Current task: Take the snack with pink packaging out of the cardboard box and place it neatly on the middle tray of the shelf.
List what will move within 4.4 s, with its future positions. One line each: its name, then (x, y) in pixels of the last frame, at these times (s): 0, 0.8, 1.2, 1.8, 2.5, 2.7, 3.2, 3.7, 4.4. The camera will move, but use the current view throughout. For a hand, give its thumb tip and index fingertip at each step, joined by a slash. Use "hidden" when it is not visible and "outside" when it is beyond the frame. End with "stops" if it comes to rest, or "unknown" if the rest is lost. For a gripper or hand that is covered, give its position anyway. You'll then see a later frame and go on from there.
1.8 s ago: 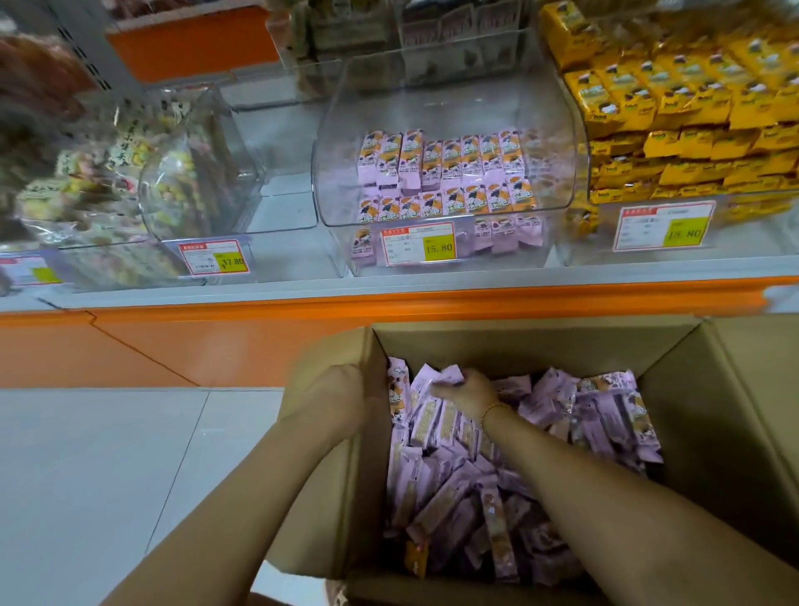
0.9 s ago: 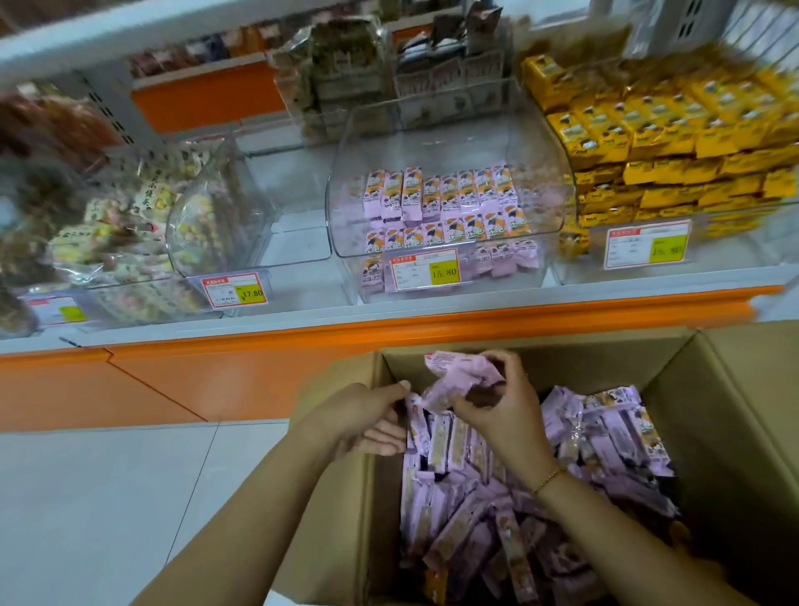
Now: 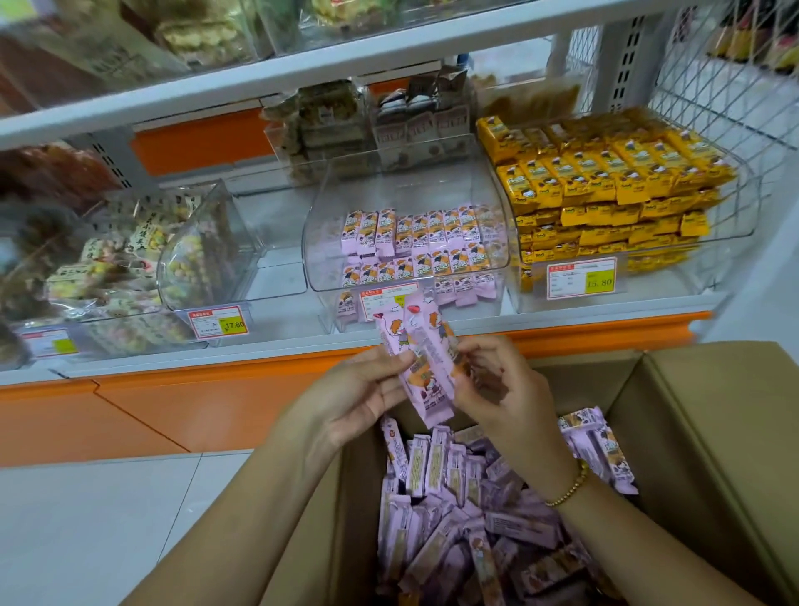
pair of pink snack packets: (419, 355) (403, 194) (394, 226) (410, 226) stops
pair of pink snack packets: hidden hidden hidden hidden (431, 443) (432, 443) (425, 445) (437, 401) (439, 300)
left hand: (415, 361)/(427, 346) (363, 282)/(361, 264) (353, 290)/(361, 264) (358, 361)/(357, 359) (357, 466)/(347, 442) (361, 460)/(348, 429) (375, 456)/(351, 447) (411, 382)/(422, 375) (425, 307)/(426, 301)
right hand: (450, 378)/(456, 352) (395, 216)/(428, 181) (389, 236)/(415, 220) (419, 331)/(411, 329) (398, 463)/(451, 433) (404, 470)/(456, 433) (421, 446)/(418, 450) (445, 391)/(411, 399) (462, 305)/(458, 297)

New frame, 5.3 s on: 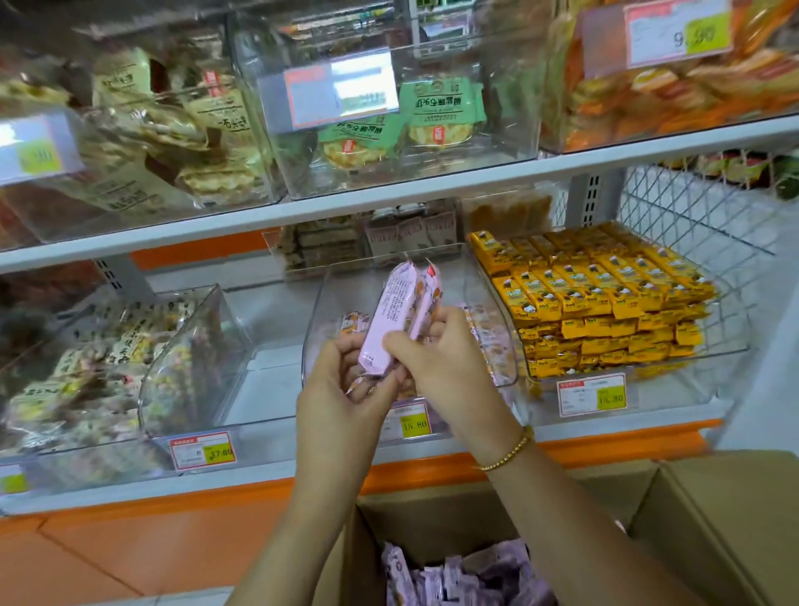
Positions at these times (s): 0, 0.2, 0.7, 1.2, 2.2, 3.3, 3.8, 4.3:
pair of pink snack packets: (402, 312) (436, 270) (437, 313) (447, 322) stops
pair of pink snack packets: hidden hidden hidden hidden (461, 584) (469, 510) (472, 478) (450, 432)
left hand: (400, 372)/(376, 342) (392, 414)/(383, 372) (390, 412)/(385, 367) (381, 460)/(381, 435) outside/(344, 589) (462, 507)/(484, 522) (476, 508)/(483, 473) (447, 452)/(459, 446)
right hand: (378, 336)/(408, 320) (413, 292)/(453, 274) (431, 316)/(444, 309) (439, 425)/(448, 433) outside/(465, 579) (505, 542)/(483, 504) (504, 515)/(503, 460) (444, 510)/(470, 422)

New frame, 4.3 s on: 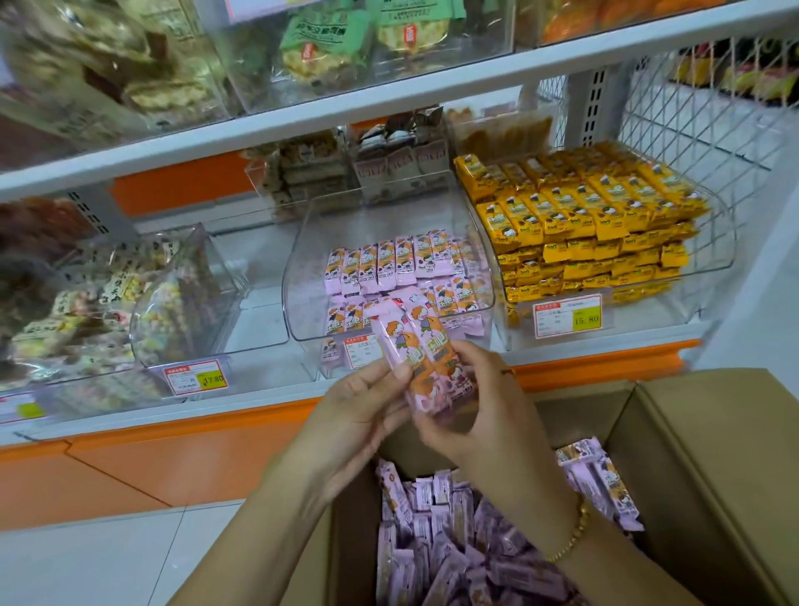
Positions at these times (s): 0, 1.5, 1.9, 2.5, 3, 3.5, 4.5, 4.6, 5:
pair of pink snack packets: (421, 351) (335, 308) stops
pink snack packet: hidden hidden hidden (417, 555) (438, 451) (432, 380) (367, 310) (367, 311) hidden
pink snack packet: hidden hidden hidden hidden (474, 444) (465, 364) (463, 243) (464, 244) (454, 260)
left hand: (415, 367)/(430, 365) (348, 558)/(331, 524) (351, 560)/(335, 517) (349, 559)/(325, 541) (417, 445)/(424, 490) (435, 385)/(450, 381) (376, 296)/(358, 294) (369, 294)/(349, 290) (444, 246)/(448, 257)
right hand: (410, 418)/(440, 342) (446, 571)/(438, 534) (437, 568)/(427, 543) (408, 585)/(404, 548) (470, 464)/(458, 436) (492, 412)/(464, 389) (478, 262)/(469, 228) (477, 264)/(469, 230) (462, 284)/(450, 248)

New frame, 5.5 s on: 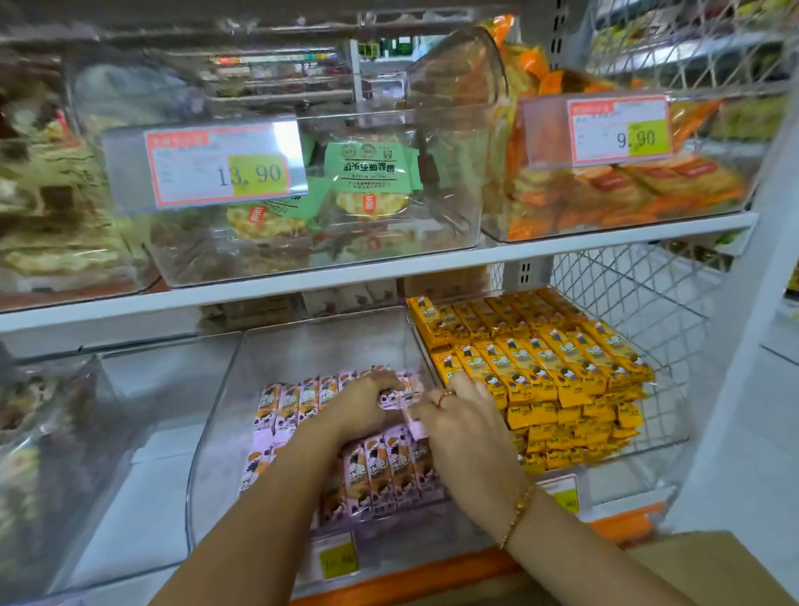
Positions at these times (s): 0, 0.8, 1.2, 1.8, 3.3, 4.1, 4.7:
pink snack packet: (399, 395) (409, 390) (402, 389) (405, 388) (400, 387) (416, 398) (416, 398)
left hand: (405, 416)/(409, 386) (411, 402)/(402, 372) (415, 399)/(396, 377) (405, 397)/(394, 375) (417, 418)/(401, 362) outside outside
right hand: (433, 438)/(418, 428) (446, 457)/(431, 411) (447, 457)/(431, 422) (449, 447)/(433, 416) (453, 451)/(434, 422) (473, 570)/(477, 570) outside

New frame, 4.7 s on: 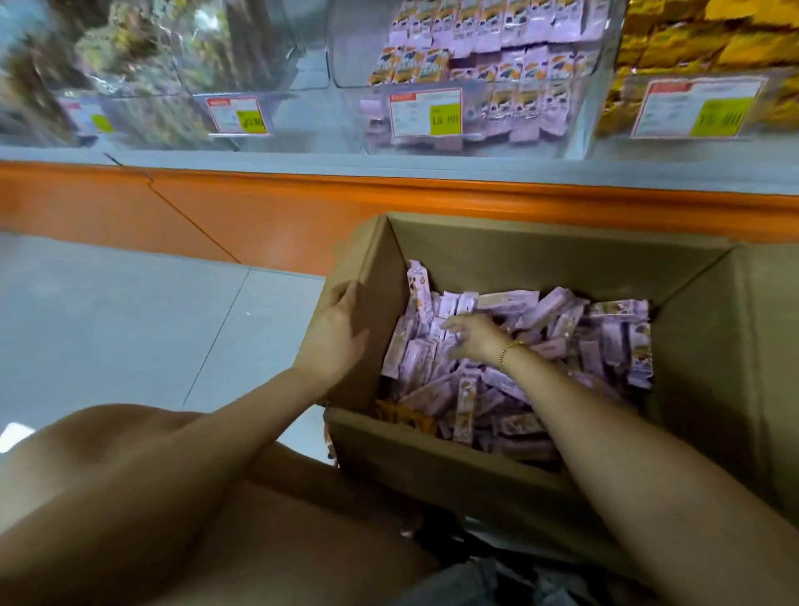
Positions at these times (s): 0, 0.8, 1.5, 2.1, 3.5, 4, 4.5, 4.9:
pair of pink snack packets: (447, 335) (429, 328) (440, 189) (478, 124) (467, 71) stops
pair of pink snack packets: hidden hidden hidden hidden hidden (454, 322) (444, 333) (444, 293)
left hand: (360, 331)/(353, 284) (375, 309)/(359, 280) (446, 205)/(459, 204) (486, 121)/(488, 135) (368, 304)/(369, 258) (357, 343)/(356, 272) (362, 350)/(358, 272) (382, 327)/(359, 302)
right hand: (446, 358)/(443, 332) (427, 334)/(445, 305) (480, 213)/(485, 181) (447, 191)/(510, 97) (451, 263)/(462, 272) (440, 343)/(451, 310) (437, 352)/(439, 328) (455, 298)/(447, 276)

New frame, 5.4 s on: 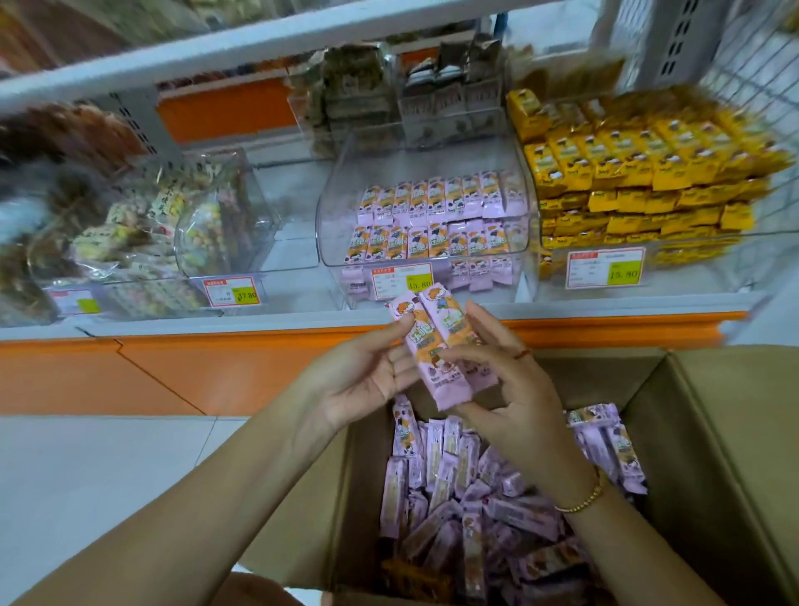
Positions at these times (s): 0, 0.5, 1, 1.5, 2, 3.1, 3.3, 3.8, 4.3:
pair of pink snack packets: (441, 344) (457, 252) (465, 228) (473, 238) (473, 238) (473, 238) (473, 238) (473, 238) hidden
pair of pink snack packets: hidden hidden hidden hidden (541, 421) (508, 448) (502, 431) (478, 354) (480, 220)
left hand: (417, 323)/(442, 325) (446, 250)/(453, 247) (415, 264)/(422, 230) (427, 287)/(433, 255) (393, 437)/(391, 400) (395, 437)/(390, 405) (416, 436)/(411, 427) (436, 346)/(451, 387) (431, 222)/(447, 217)
right hand: (436, 393)/(438, 355) (447, 289)/(456, 242) (465, 233)/(476, 217) (494, 248)/(491, 249) (550, 441)/(545, 396) (521, 463)/(512, 436) (514, 446)/(509, 421) (498, 383)/(492, 338) (504, 267)/(513, 212)

